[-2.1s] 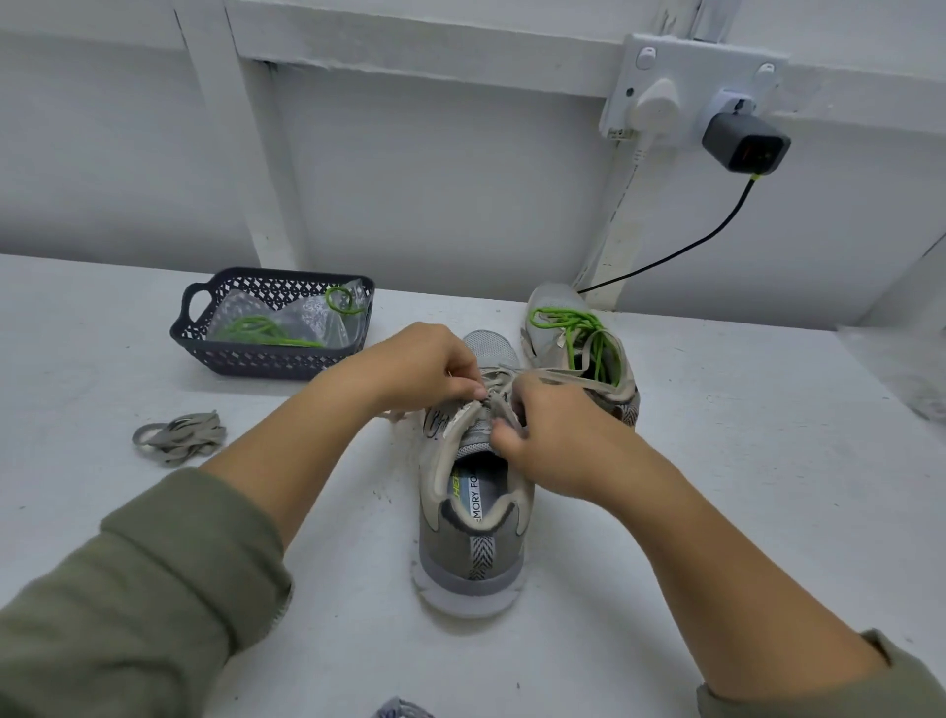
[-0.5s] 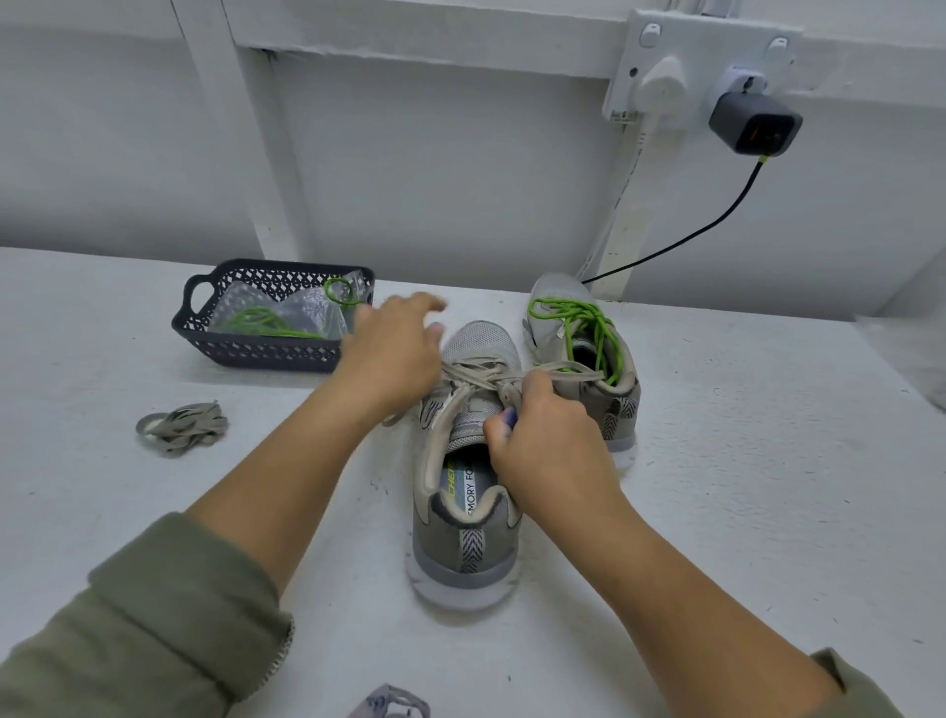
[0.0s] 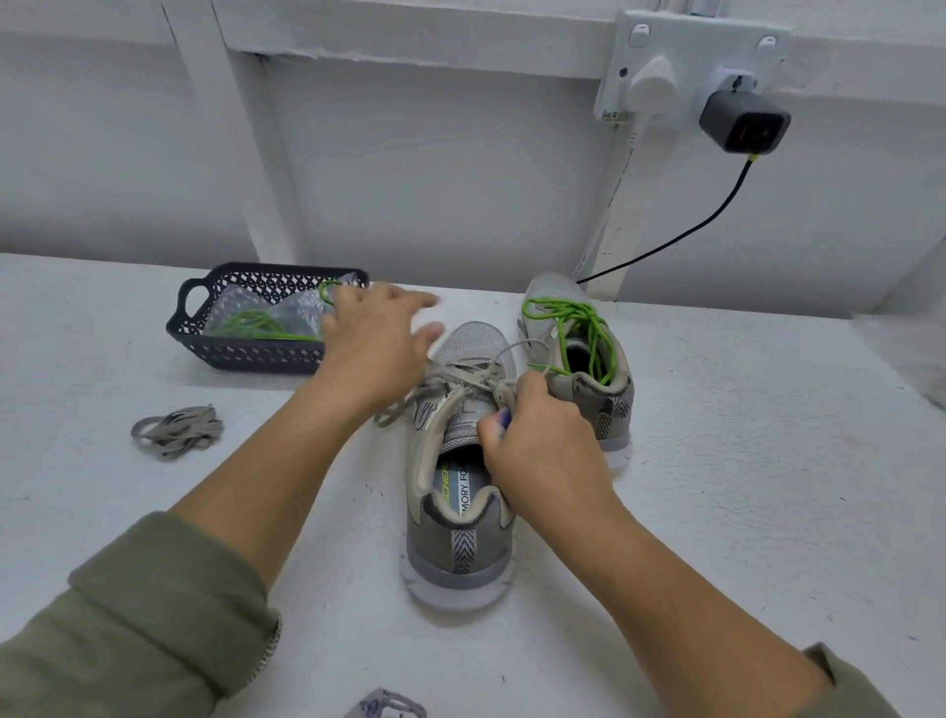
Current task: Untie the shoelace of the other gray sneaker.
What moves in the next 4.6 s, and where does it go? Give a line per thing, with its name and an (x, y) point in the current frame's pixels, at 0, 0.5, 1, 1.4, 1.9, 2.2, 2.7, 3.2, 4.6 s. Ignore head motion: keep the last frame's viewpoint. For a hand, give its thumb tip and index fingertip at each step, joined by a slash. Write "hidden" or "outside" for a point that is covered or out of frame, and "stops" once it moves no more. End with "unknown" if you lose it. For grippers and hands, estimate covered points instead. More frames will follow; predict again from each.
left hand: (440, 320)/(440, 303) (453, 339)/(454, 326) (476, 358)/(466, 364) (403, 338)/(394, 335) (487, 374)/(468, 382) (465, 382)/(454, 397) (455, 387)/(456, 394) (438, 396)/(439, 400) (447, 397)/(419, 425)
right hand: (503, 404)/(517, 403) (501, 403)/(516, 404) (503, 402)/(517, 406) (502, 405)/(516, 412) (503, 401)/(520, 405) (507, 404)/(522, 406) (485, 359)/(505, 372) (487, 372)/(487, 381) (499, 354)/(499, 346)

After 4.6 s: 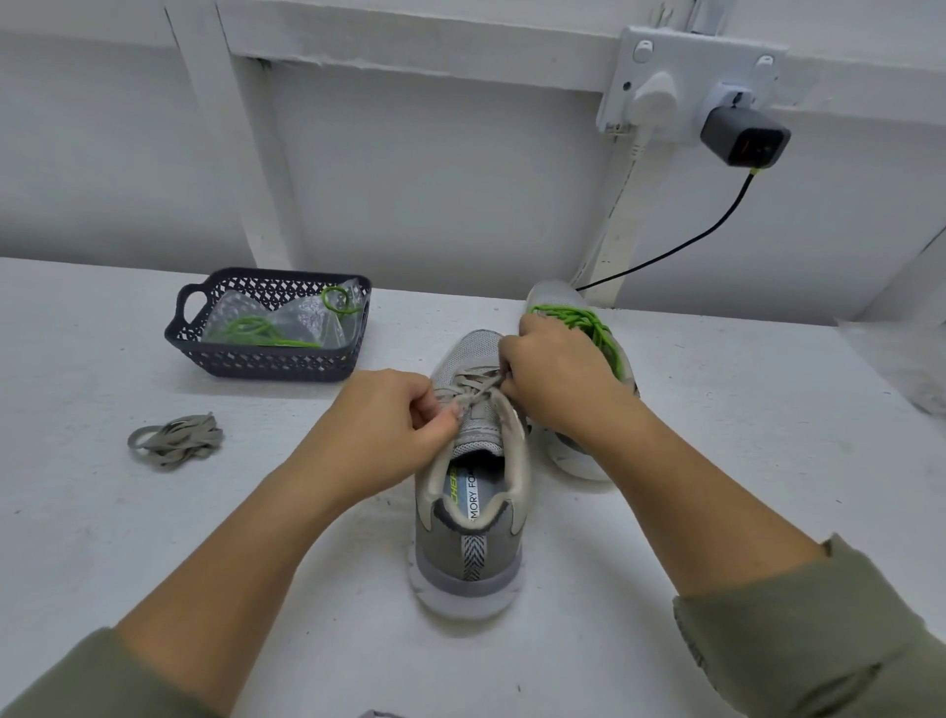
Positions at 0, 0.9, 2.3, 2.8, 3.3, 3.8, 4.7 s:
left hand: (458, 405)/(430, 433) (442, 408)/(421, 426) (437, 402)/(419, 428) (462, 357)/(471, 357) (420, 334)/(420, 339) (399, 309)/(402, 302) (401, 306)/(387, 292)
right hand: (506, 361)/(505, 353) (485, 366)/(471, 359) (603, 336)/(591, 312) (517, 387)/(510, 385) (494, 390)/(515, 393) (496, 390)/(517, 391) (500, 386)/(516, 385)

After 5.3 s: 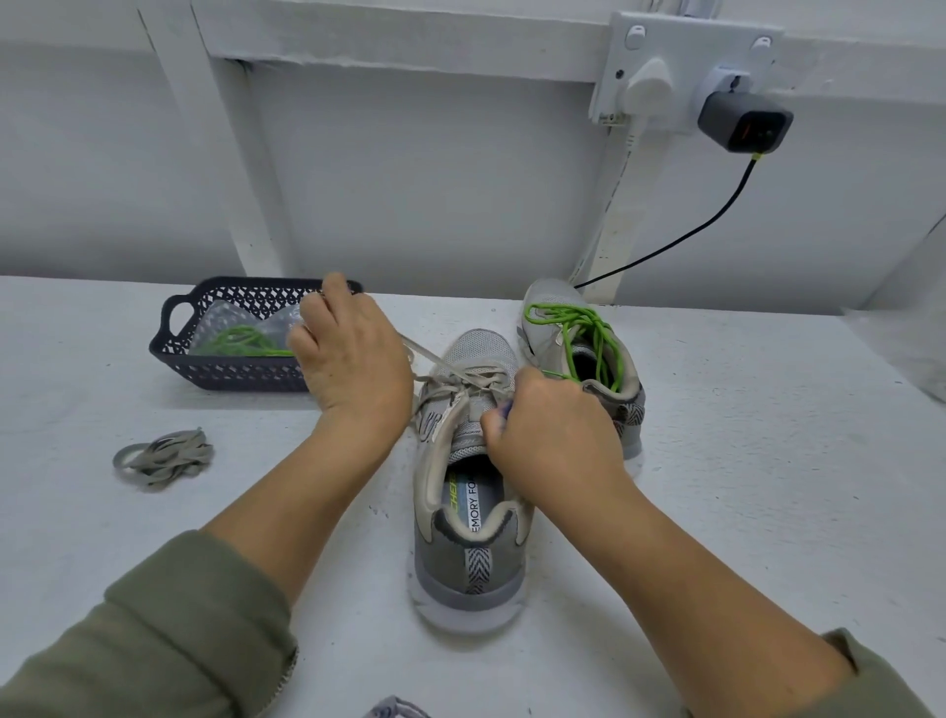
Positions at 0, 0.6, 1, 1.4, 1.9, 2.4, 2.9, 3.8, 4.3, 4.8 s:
beige shoelace: (458, 378) (460, 384) (455, 388) (472, 380) (465, 388) (453, 389) (462, 388) (465, 387) (478, 385) (477, 386)
left hand: (352, 351)/(360, 334) (450, 383)/(452, 374) (458, 387)/(463, 356) stops
right hand: (495, 390)/(514, 388) (478, 374)/(471, 371) (468, 388)/(466, 384) (503, 347)/(492, 338) (476, 372)/(483, 381) (459, 398)/(494, 387) (480, 368)/(476, 359) (503, 361)/(489, 356) (546, 330)/(548, 317) (529, 343)/(524, 327)

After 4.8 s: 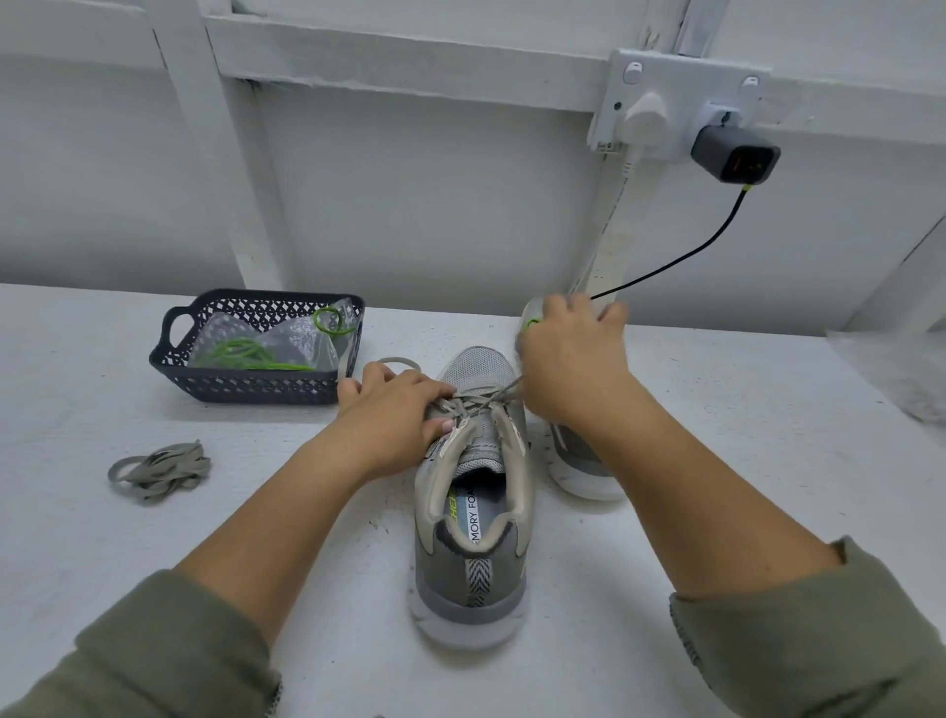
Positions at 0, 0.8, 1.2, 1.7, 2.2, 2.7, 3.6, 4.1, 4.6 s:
beige shoelace: (477, 401) (474, 397) (483, 389) (488, 388) (481, 388) (496, 393) (505, 392) (497, 389) (490, 397)
left hand: (457, 406)/(460, 375) (451, 409)/(457, 376) (483, 384)/(479, 385) (475, 361)/(489, 349) (449, 354)/(464, 335) (465, 382)/(473, 377) (486, 381)/(485, 364) (478, 375)/(466, 371) (461, 379)/(462, 381)
right hand: (529, 360)/(524, 344) (523, 351)/(524, 343) (492, 372)/(519, 380) (491, 389)/(526, 408) (489, 390)/(511, 418) (495, 448)/(500, 425) (502, 449)/(508, 438) (505, 450)/(510, 443) (507, 450)/(513, 444)

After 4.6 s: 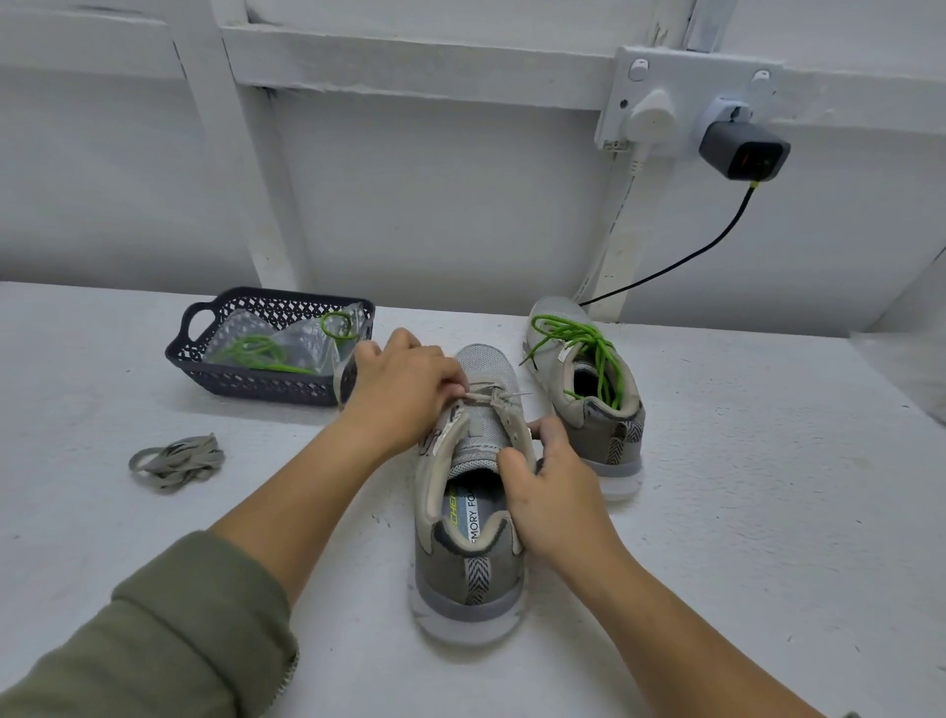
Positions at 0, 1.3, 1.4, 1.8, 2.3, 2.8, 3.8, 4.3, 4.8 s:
beige shoelace: (485, 395) (427, 357) (427, 357) (427, 357) (427, 357) (427, 357) (427, 357) (427, 357) (457, 392)
green shoelace: (582, 345) (588, 331) (590, 331) (609, 349) (598, 359) (593, 357) (582, 348) (585, 349) (592, 348)
left hand: (465, 378)/(466, 379) (563, 327)/(571, 322) (565, 323)/(565, 324) (608, 370)/(607, 371) (580, 378)/(567, 355) (572, 384)/(561, 356) (547, 379)/(545, 359) (512, 344)/(507, 338) (434, 389)/(439, 375)
right hand: (507, 448)/(512, 443) (582, 323)/(582, 329) (585, 324)/(583, 329) (610, 326)/(589, 331) (593, 371)/(614, 344) (601, 388)/(612, 360) (599, 391)/(617, 368) (600, 355)/(595, 357) (490, 392)/(494, 412)

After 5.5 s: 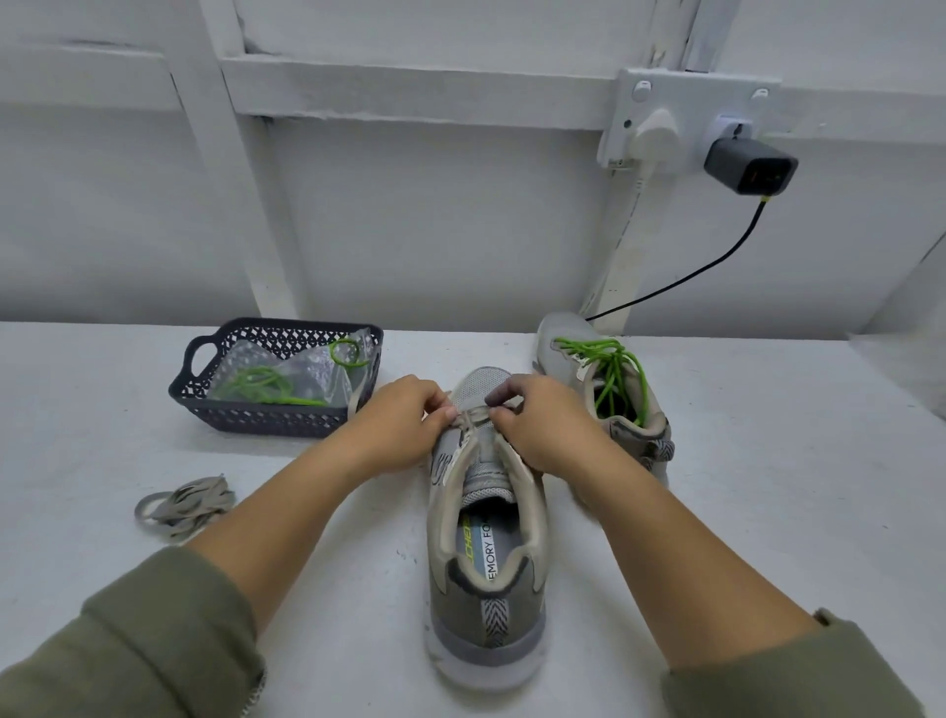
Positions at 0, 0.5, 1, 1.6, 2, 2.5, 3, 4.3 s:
beige shoelace: (470, 417) (472, 417) (465, 413) (458, 419) (454, 415) (452, 422) stops
left hand: (454, 404)/(449, 416) (447, 405)/(445, 415) (441, 399)/(436, 413) (433, 399)/(433, 410) (427, 391)/(430, 402) (429, 398)/(426, 408) stops
right hand: (493, 399)/(484, 395) (519, 394)/(513, 385) (510, 385)/(515, 390) (488, 405)/(484, 399) (482, 401)/(472, 396) (491, 391)/(476, 371) (470, 405)/(499, 427) (476, 418)/(483, 410)

